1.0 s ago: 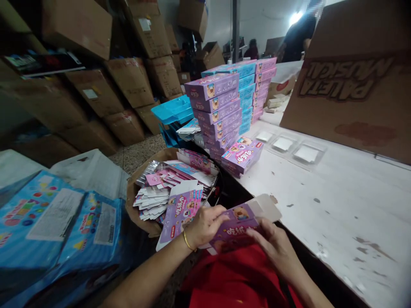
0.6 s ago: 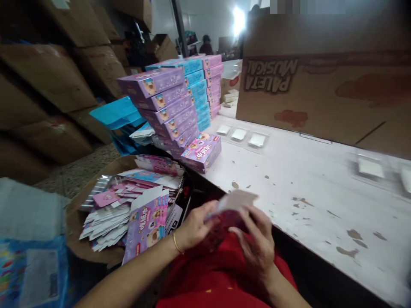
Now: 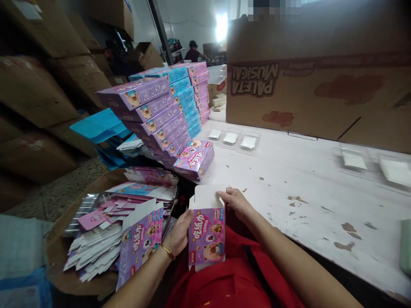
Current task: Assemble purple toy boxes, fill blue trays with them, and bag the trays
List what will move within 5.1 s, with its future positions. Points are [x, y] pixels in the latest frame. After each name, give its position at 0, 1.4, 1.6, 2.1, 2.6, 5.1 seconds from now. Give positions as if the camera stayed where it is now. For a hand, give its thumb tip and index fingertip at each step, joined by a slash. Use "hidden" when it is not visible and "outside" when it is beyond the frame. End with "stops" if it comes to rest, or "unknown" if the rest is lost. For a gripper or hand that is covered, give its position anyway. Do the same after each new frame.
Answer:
purple toy box: [207, 233] [224, 230] [225, 230] [228, 230] [232, 230] hidden
clear plastic tray with white sheets: [396, 172] [396, 172] [396, 172] [396, 172] [396, 172] [397, 161]
left hand: [194, 208]/[203, 205] [217, 213]/[219, 206] [219, 213]/[222, 206] unknown
right hand: [219, 191]/[223, 199] [332, 246]/[333, 228] outside outside outside [372, 153]/[391, 154]

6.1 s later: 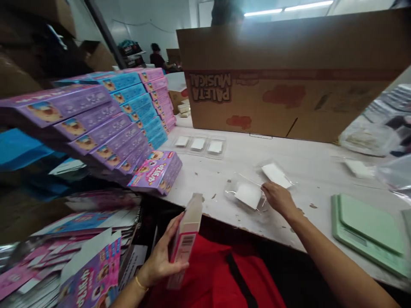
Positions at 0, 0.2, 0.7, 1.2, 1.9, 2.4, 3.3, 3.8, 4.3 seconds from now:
purple toy box: hidden [183, 233] [193, 246] [199, 265] [187, 266] [185, 266] hidden hidden [197, 256]
clear plastic tray with white sheets: [248, 195] [239, 200] [228, 240] hidden hidden hidden hidden hidden hidden
right hand: [263, 187]/[262, 191] [258, 193]/[256, 198] [235, 216]/[238, 226] [219, 281]/[202, 250] [193, 234]/[191, 233] [199, 236]/[191, 231] outside unknown

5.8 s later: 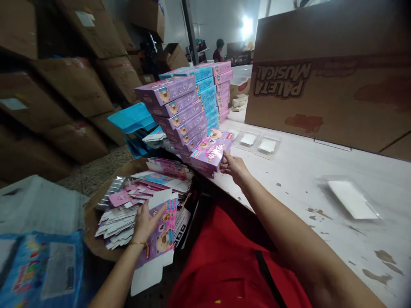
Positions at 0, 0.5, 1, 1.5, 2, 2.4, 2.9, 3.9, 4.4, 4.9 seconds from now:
purple toy box: [157, 235] [150, 230] [223, 243] [227, 230] [218, 229] [227, 233] [237, 232] hidden hidden [253, 232]
left hand: [163, 208]/[148, 200] [141, 218]/[138, 218] [222, 236]/[226, 224] [220, 218]/[225, 211] [207, 204]/[219, 208] [225, 205]/[228, 194] [235, 207]/[238, 204] unknown
right hand: [224, 152]/[222, 162] [226, 203]/[222, 200] [235, 246]/[230, 251] [236, 240]/[240, 221] unknown

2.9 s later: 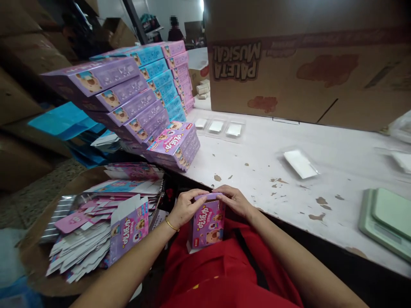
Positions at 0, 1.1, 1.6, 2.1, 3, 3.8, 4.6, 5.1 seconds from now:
purple toy box: [208, 222] hidden hidden [220, 217] [218, 226] [216, 235] [212, 203] [209, 210]
clear plastic tray with white sheets: [300, 164] [300, 164] [300, 164] [300, 164] [300, 164] [300, 164] [256, 198] [241, 211]
right hand: [220, 196]/[213, 193] outside outside outside [224, 207]/[220, 193] unknown

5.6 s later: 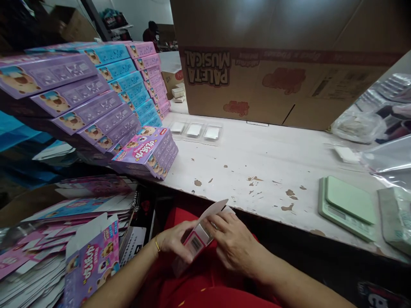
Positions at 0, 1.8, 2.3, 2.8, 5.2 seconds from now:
purple toy box: [198, 241] [191, 235] [193, 234] [194, 232] [139, 142]
clear plastic tray with white sheets: [346, 155] [346, 155] [346, 155] [346, 155] [351, 148]
left hand: [195, 254]/[210, 234] [185, 219]/[192, 211] unknown

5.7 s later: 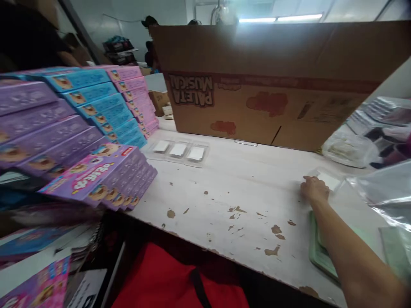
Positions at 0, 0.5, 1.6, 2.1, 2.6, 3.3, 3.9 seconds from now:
purple toy box: hidden outside outside [133, 297] outside outside outside
flat purple toy box blank: hidden hidden [174, 208] [178, 201] stops
clear plastic tray with white sheets: [326, 181] [243, 203] [238, 205] stops
right hand: [306, 183]/[303, 179] [220, 218]/[219, 208] [180, 228]/[187, 213] unknown

